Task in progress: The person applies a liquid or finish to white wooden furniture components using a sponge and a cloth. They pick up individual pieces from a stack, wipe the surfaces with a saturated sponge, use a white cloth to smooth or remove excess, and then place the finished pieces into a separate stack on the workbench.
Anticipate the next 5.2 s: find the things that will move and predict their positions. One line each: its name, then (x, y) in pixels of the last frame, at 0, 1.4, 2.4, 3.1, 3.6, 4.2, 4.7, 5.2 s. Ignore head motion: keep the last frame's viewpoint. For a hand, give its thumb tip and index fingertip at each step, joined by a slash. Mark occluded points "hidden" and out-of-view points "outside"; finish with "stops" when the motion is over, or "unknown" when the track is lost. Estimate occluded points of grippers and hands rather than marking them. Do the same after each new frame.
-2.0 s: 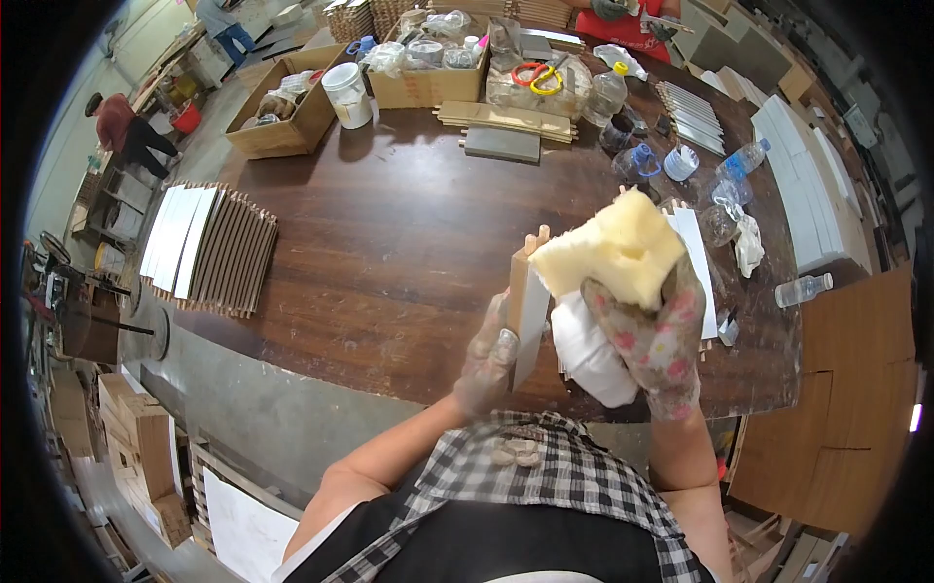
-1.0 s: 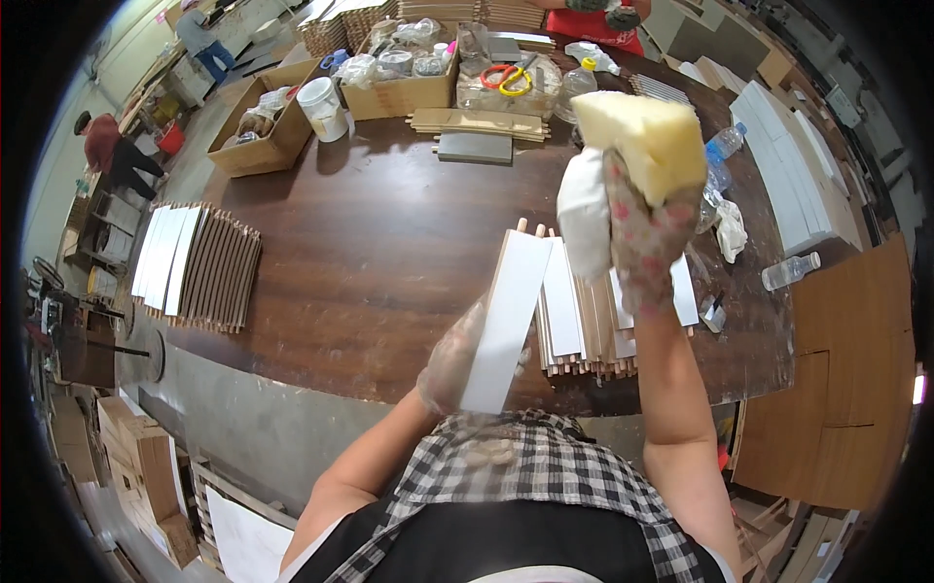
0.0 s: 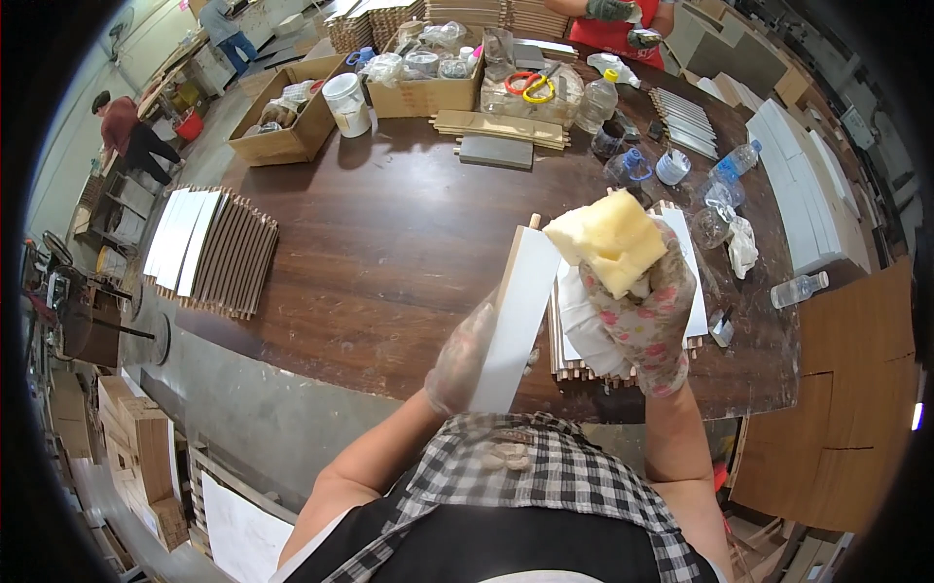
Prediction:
white wooden slat with dowels: (517, 318) (510, 315) (447, 259) (464, 262) (503, 303) (499, 319) (481, 292) (443, 275)
yellow sponge: (609, 240) (683, 156) (646, 290) (545, 356) (523, 236) (593, 155) (598, 208) (585, 313)
white cloth: (591, 321) (617, 219) (608, 369) (536, 401) (546, 309) (600, 241) (573, 289) (552, 352)
left hand: (495, 307)/(519, 279) (517, 329)/(522, 282) (422, 236)/(471, 221) (428, 234)/(486, 222) (480, 266)/(517, 260) (495, 295)/(529, 280) (496, 278)/(538, 272) (445, 264)/(478, 245)
right hand: (587, 271)/(621, 226) (632, 176)/(678, 147) (630, 329)/(638, 300) (544, 397)/(561, 312) (522, 274)/(524, 223) (590, 184)/(600, 150) (604, 233)/(607, 211) (570, 348)/(605, 286)

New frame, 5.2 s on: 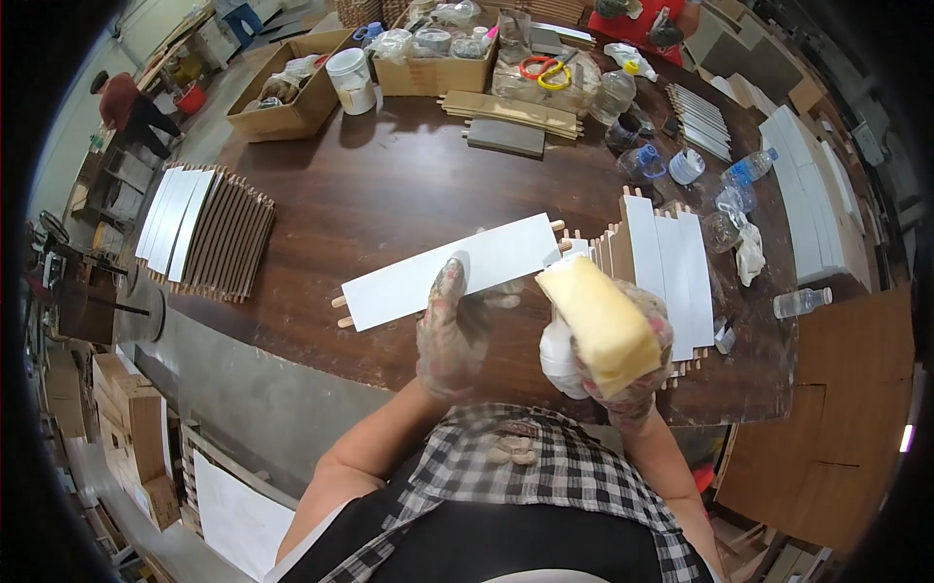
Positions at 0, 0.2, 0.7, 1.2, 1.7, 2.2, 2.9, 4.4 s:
white wooden slat with dowels: (451, 271) (455, 273) (455, 279) (453, 273) (457, 271) (463, 250) (494, 320) (508, 348)
yellow sponge: (600, 322) (602, 325) (592, 339) (583, 330) (593, 339) (664, 305) (625, 218) (543, 275)
white cloth: (562, 360) (572, 364) (560, 371) (559, 368) (567, 374) (639, 378) (596, 299) (507, 305)
left hand: (454, 260)/(490, 241) (454, 259)/(497, 237) (472, 270)/(513, 255) (455, 263)/(509, 249) (478, 264)/(517, 248) (464, 248)/(451, 202) (497, 294)/(493, 238) (501, 272)/(527, 253)
right hand: (581, 358)/(623, 295) (612, 354)/(611, 303) (574, 368)/(601, 304) (565, 365)/(594, 307) (569, 371)/(600, 309) (638, 333)/(679, 295) (603, 265)/(636, 212) (509, 316)/(566, 245)

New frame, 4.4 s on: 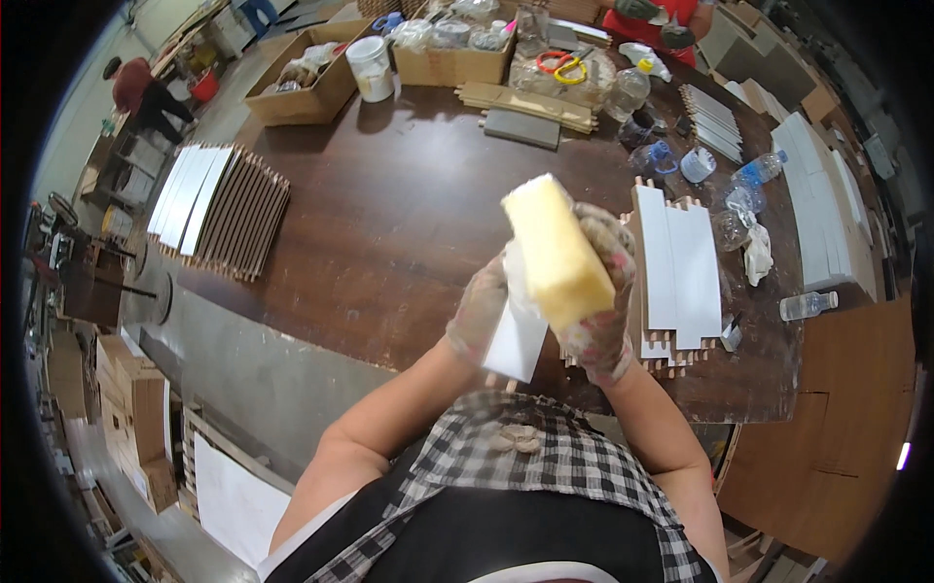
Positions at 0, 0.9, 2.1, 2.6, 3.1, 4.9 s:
white wooden slat with dowels: (518, 328) (497, 262) (462, 241) (393, 246) (381, 241) (217, 207)
yellow sponge: (556, 251) (619, 179) (464, 321) (528, 406) (510, 403) (585, 307)
white cloth: (520, 280) (576, 273) (475, 428) hidden hidden (576, 380)
left hand: (513, 251)/(539, 236) (488, 220)/(515, 217) (433, 256)/(470, 230) (360, 226)/(368, 182) (359, 237)/(350, 180) (237, 217)/(212, 191)
right hand: (521, 292)/(579, 221) (616, 222)/(627, 175) (487, 402)/(517, 310) (532, 447)/(539, 370) (516, 437)/(514, 365) (573, 348)/(607, 300)

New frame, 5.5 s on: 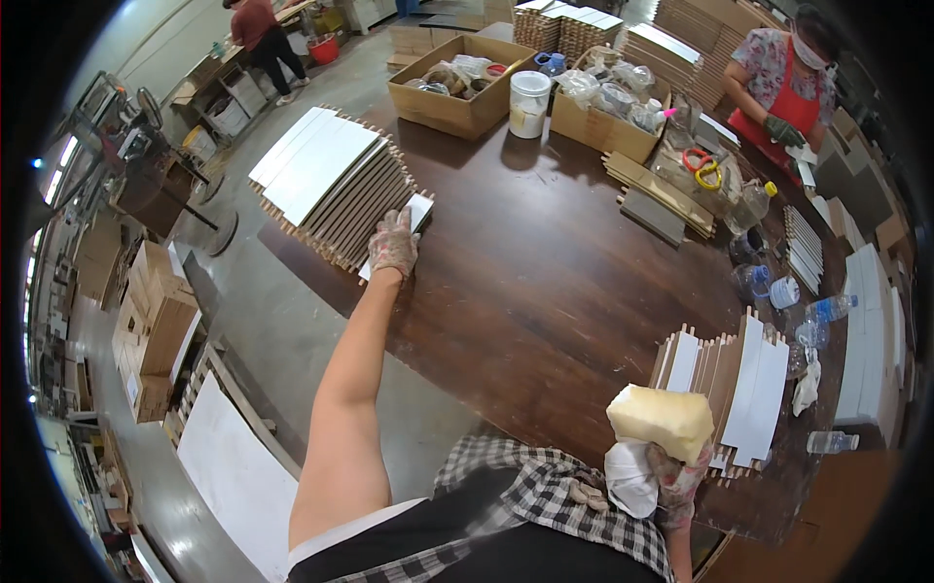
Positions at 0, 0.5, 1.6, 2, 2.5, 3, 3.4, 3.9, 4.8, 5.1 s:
white wooden slat with dowels: (682, 364) (682, 364) (660, 382) (644, 397) (622, 425) (619, 412) (615, 399) (617, 398) (619, 395) (611, 374)
yellow sponge: (661, 420) (679, 440) (777, 478) (765, 491) (709, 460) (703, 399) (791, 353) (741, 373) (732, 373) (678, 429)
white cloth: (632, 477) (641, 491) (731, 515) (719, 525) (665, 510) (653, 453) (727, 385) (700, 437) (687, 423) (658, 476)
left hand: (416, 241)/(408, 212) (430, 238)/(440, 213) (670, 368)/(663, 315) (657, 373)/(650, 315) (653, 417)/(655, 383) (645, 429)/(648, 355) (626, 418)/(641, 353) (629, 415)/(634, 342) (630, 361)/(648, 357) (615, 362)/(627, 336)
right hand: (645, 448)/(676, 418) (666, 462)/(699, 433) (745, 505)/(771, 494) (735, 511)/(765, 503) (692, 485)/(713, 461) (669, 437)/(716, 391) (767, 388)/(786, 352) (732, 399)/(751, 367) (709, 390)/(738, 372) (673, 466)/(708, 404)

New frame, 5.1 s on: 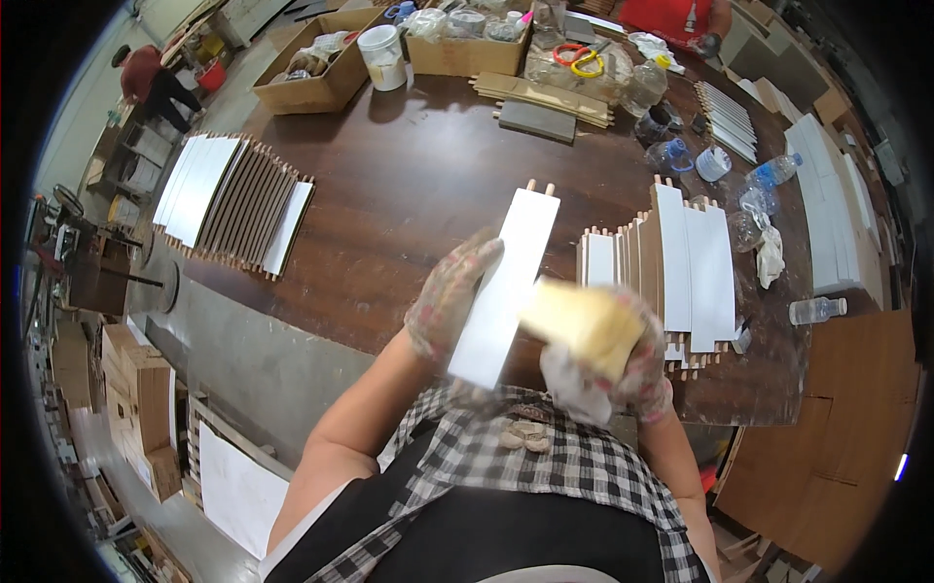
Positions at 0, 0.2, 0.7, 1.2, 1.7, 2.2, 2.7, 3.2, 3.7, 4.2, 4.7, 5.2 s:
white wooden slat with dowels: (505, 286) (505, 271) (504, 254) (535, 285) (515, 298) (517, 327) (515, 321) (519, 320) (473, 227) (490, 245) (477, 225) (475, 217)
yellow sponge: (582, 325) (600, 299) (559, 336) (513, 283) (670, 170) (606, 217) (603, 197) (679, 143) (668, 275) (613, 321) (612, 354) (558, 370)
white cloth: (575, 385) (587, 369) (571, 400) (505, 347) (665, 268) (649, 303) (639, 281) (633, 206) (639, 366) (601, 387) (595, 409) (606, 409)
left hand: (497, 271)/(508, 241) (506, 259)/(508, 233) (497, 230)/(499, 219) (534, 296)/(544, 247) (509, 269)/(542, 256) (527, 289)/(546, 286) (524, 284)/(542, 283) (522, 289)/(549, 273) (459, 203)/(467, 180) (486, 211)/(504, 208) (465, 198)/(462, 183) (456, 195)/(456, 176)
right hand: (592, 369)/(611, 287) (589, 359)/(608, 284) (575, 367)/(583, 298) (522, 316)/(559, 249) (667, 207)/(689, 153) (611, 251)/(604, 198) (615, 232)/(613, 177) (658, 168)/(694, 142) (667, 304)/(659, 284) (603, 350)/(633, 299) (614, 396)/(635, 320) (540, 416)/(569, 345)

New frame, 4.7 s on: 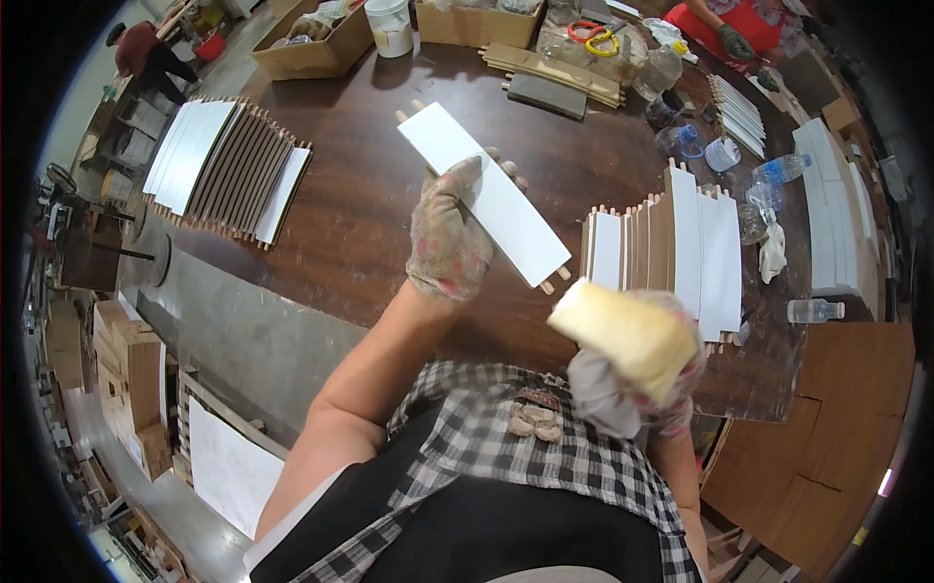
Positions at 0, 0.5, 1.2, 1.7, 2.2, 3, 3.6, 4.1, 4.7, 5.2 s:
white wooden slat with dowels: (485, 194) (484, 184) (465, 193) (476, 199) (492, 200) (563, 263) (518, 250) (521, 270) (513, 231) (508, 223)
yellow sponge: (625, 337) (568, 351) (658, 323) (604, 339) (597, 319) (637, 251) (597, 310) (643, 240) (584, 315) (583, 343)
white cloth: (604, 394) (613, 393) (621, 393) (578, 392) (577, 375) (638, 347) (577, 379) (608, 324) (575, 383) (590, 412)
left hand: (474, 165)/(471, 149) (465, 160)/(465, 140) (419, 139)/(477, 148) (428, 132)/(489, 123) (453, 134)/(508, 127) (509, 275)/(532, 204) (518, 248)/(521, 197) (525, 278)/(522, 203) (505, 231)/(511, 194) (501, 215)/(507, 177)
right hand: (625, 381)/(648, 302) (546, 399)/(582, 325) (621, 357)/(671, 320) (599, 366)/(608, 313) (580, 358)/(611, 292) (642, 279)/(623, 250) (588, 341)/(624, 284) (636, 259)/(669, 216) (585, 357)/(612, 273) (593, 374)/(604, 300)

